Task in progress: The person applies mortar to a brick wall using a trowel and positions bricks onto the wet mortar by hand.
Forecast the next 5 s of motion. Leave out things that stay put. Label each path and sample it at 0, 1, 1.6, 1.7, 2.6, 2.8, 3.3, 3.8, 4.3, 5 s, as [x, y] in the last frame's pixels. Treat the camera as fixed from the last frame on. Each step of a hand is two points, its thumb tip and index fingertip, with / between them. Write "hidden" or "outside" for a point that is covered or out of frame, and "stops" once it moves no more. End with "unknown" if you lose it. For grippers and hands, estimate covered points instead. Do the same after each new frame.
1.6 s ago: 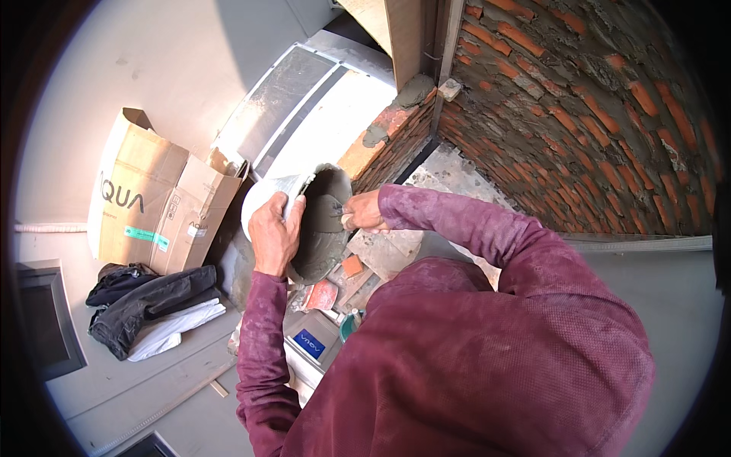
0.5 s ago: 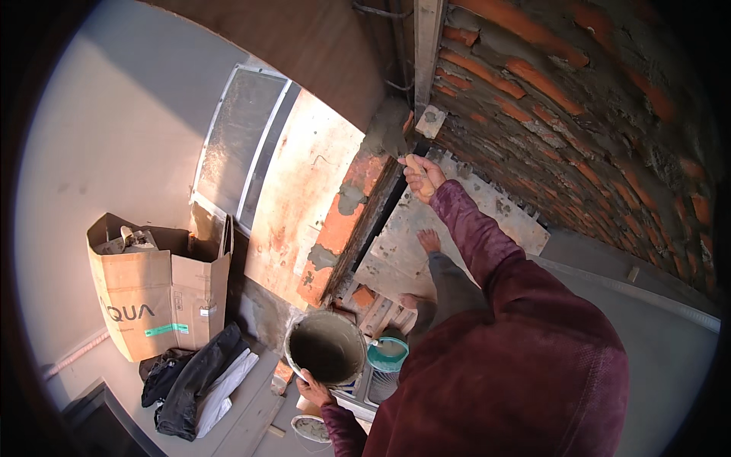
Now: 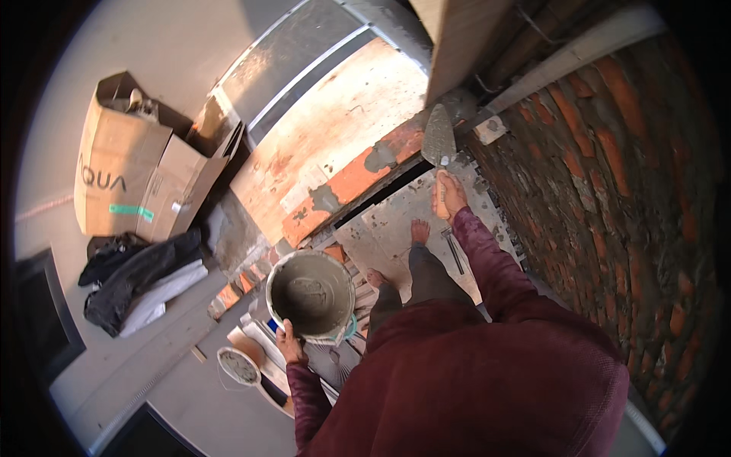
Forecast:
steel trowel with wooden handle: [440, 143] [343, 251] [359, 268] [364, 267] [353, 258] [372, 249] [404, 238] [336, 247] [349, 237] [339, 238]
nearly empty orange mortar bucket: [311, 296] [294, 383] [308, 326] [295, 300] [318, 278] [316, 270] [312, 277] [304, 384] [268, 378] [280, 377]
left hand: [285, 319]/[292, 326] [311, 395]/[314, 391] [324, 351]/[325, 347] [306, 327]/[305, 323] [321, 298]/[324, 299] [328, 281]/[336, 290] [325, 292]/[326, 295] [325, 392]/[326, 391] [285, 385]/[298, 387] [313, 396]/[314, 412]
right hand: [442, 173]/[438, 176] [360, 260]/[372, 255] [372, 283]/[385, 280] [379, 283]/[390, 281] [367, 277]/[371, 264] [386, 268]/[391, 257] [419, 253]/[422, 246] [351, 251]/[359, 251] [364, 243]/[377, 238] [354, 240]/[355, 236]

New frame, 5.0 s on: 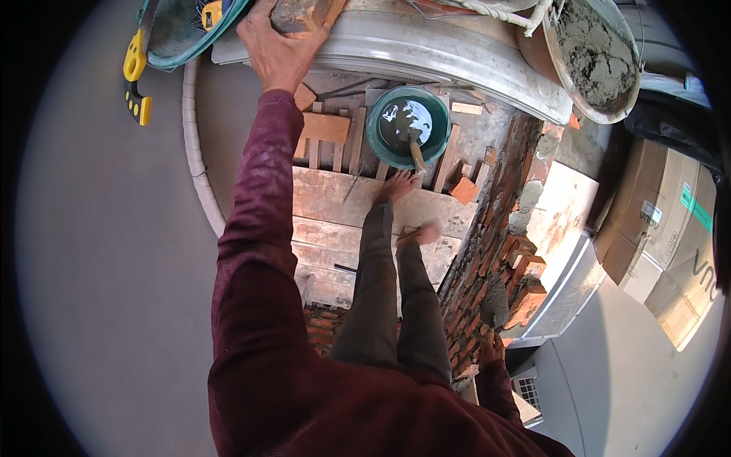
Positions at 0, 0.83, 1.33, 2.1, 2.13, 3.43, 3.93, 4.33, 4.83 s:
steel trowel with wooden handle: [495, 308] [482, 311] [481, 316] [337, 359] [330, 353] [420, 294] [408, 257] [421, 280] [422, 257]
bucket full of mortar: [583, 55] [583, 55] [583, 55] [580, 112] [585, 122] [430, 259] stops
small stack of red bricks: [306, 13] [326, 161] hidden hidden hidden [285, 166] stops
left hand: [323, 26]/[270, 2] [317, 174]/[310, 151] [462, 124]/[472, 102] [641, 103]/[616, 77] [643, 118]/[618, 92] [420, 232]/[425, 223] [327, 271]/[334, 255] [330, 269]/[336, 255] [333, 272]/[340, 257]
right hand: [484, 337]/[484, 337] [479, 338]/[480, 340] [471, 339]/[468, 338] [324, 347]/[323, 346] [317, 343]/[317, 342] [399, 313]/[402, 310] [400, 261]/[398, 261] [416, 295]/[405, 294] [412, 273]/[415, 271]

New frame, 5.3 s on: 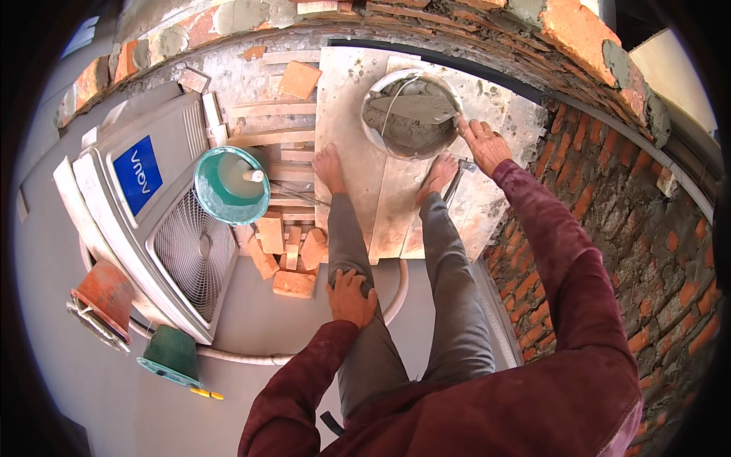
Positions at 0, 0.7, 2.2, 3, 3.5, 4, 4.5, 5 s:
steel trowel with wooden handle: [425, 110] [419, 134] [439, 133] [433, 143] [445, 136] [412, 131] [426, 141] [663, 120]
right hand: [472, 141]/[456, 114] [436, 158]/[438, 142] [456, 160]/[457, 156] [453, 171]/[450, 180] [468, 172]/[474, 166] [416, 167]/[418, 162] [465, 194]/[457, 177] [671, 168]/[674, 165]

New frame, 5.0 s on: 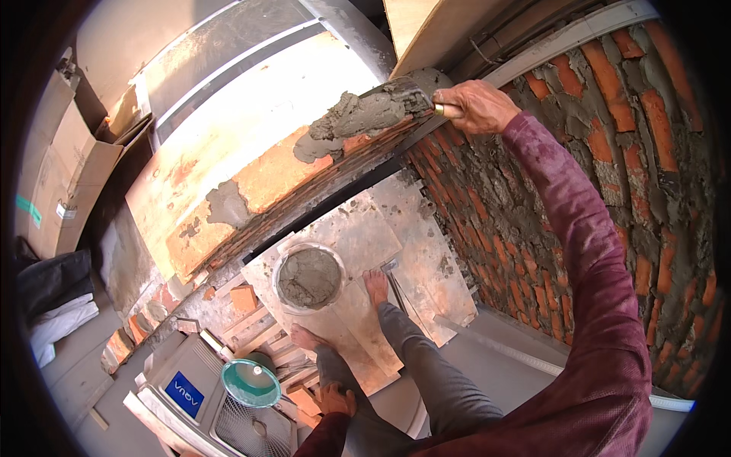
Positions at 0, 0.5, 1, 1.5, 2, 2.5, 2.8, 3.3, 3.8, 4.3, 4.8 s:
steel trowel with wooden handle: [394, 105] [432, 130] [388, 219] [334, 266] [330, 282] [347, 244] [337, 137] [376, 164] [396, 155] [335, 212] [415, 127]
left hand: [352, 393]/[341, 386] [355, 395]/[343, 388] [351, 403]/[340, 395] [358, 411]/[348, 404] [353, 413]/[343, 405] [353, 400]/[340, 392] [355, 394]/[342, 388] [359, 393]/[345, 388] [359, 396]/[347, 391] [348, 393]/[337, 387] [339, 389]/[330, 383]
right hand: [449, 115]/[447, 110] [444, 173]/[446, 178] [401, 263]/[407, 261] [354, 271]/[351, 263] [350, 296]/[350, 291] [399, 254]/[396, 246] [411, 141]/[404, 132] [407, 193]/[415, 187] [420, 188]/[428, 196] [361, 249]/[371, 253] [438, 154]/[453, 167]

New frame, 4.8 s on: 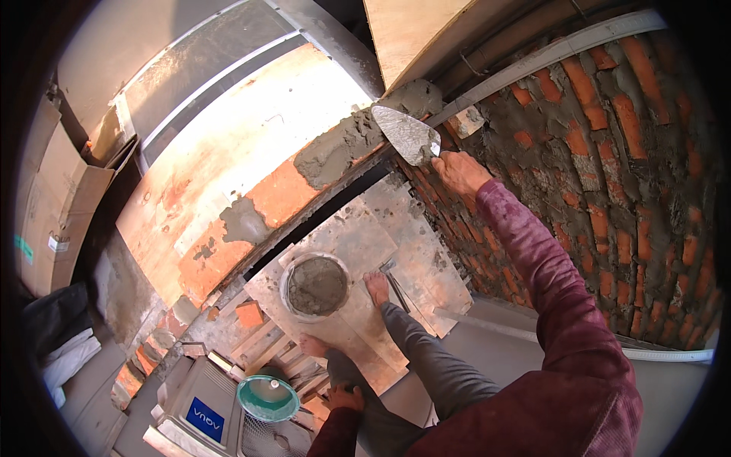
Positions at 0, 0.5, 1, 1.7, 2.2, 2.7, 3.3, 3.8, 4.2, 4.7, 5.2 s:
steel trowel with wooden handle: [410, 137] [416, 130] [368, 167] [314, 152] [324, 272] [333, 298] [338, 270] [326, 294] [337, 285] [332, 218] [336, 150]
left hand: [358, 390]/[347, 386] [359, 389]/[348, 387] [358, 387]/[348, 385] [361, 389]/[352, 385] [371, 405]/[361, 400] [372, 411]/[362, 405] unknown
right hand: [433, 161]/[445, 171] [443, 151]/[456, 161] [394, 174]/[401, 196] [360, 179]/[356, 159] [364, 272]/[357, 261] [348, 301]/[350, 292] [353, 284]/[356, 279] [340, 310]/[344, 308] [361, 306]/[359, 303] [402, 219]/[399, 212] [383, 203]/[387, 193]

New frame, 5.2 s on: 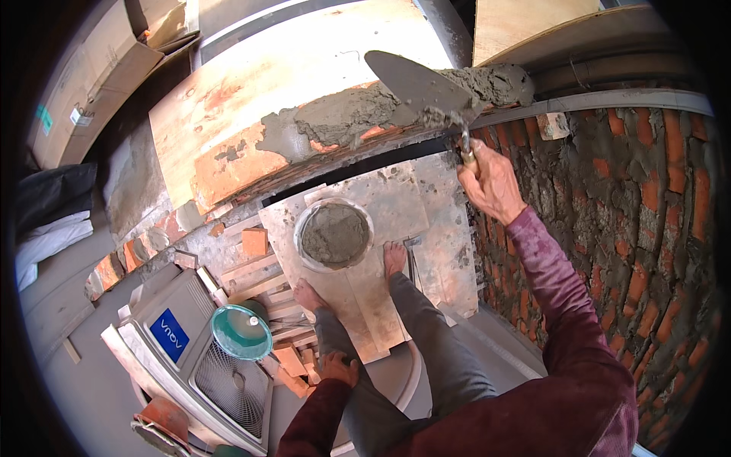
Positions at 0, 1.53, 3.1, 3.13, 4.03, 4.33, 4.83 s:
steel trowel with wooden handle: [427, 93] [354, 247] [343, 106] [343, 119] [347, 141] [426, 126] [374, 133]
left hand: [356, 363]/[344, 356] [346, 381]/[339, 370] [357, 365]/[346, 359] [356, 364]/[345, 359] [355, 364]/[345, 357] [346, 361]/[338, 354] [345, 357]/[330, 349]
right hand: [457, 168]/[465, 160] [366, 268]/[370, 266] [390, 178]/[392, 158] [391, 187]/[395, 168] [387, 183]/[406, 183] [459, 165]/[474, 179] [407, 178]/[420, 184]

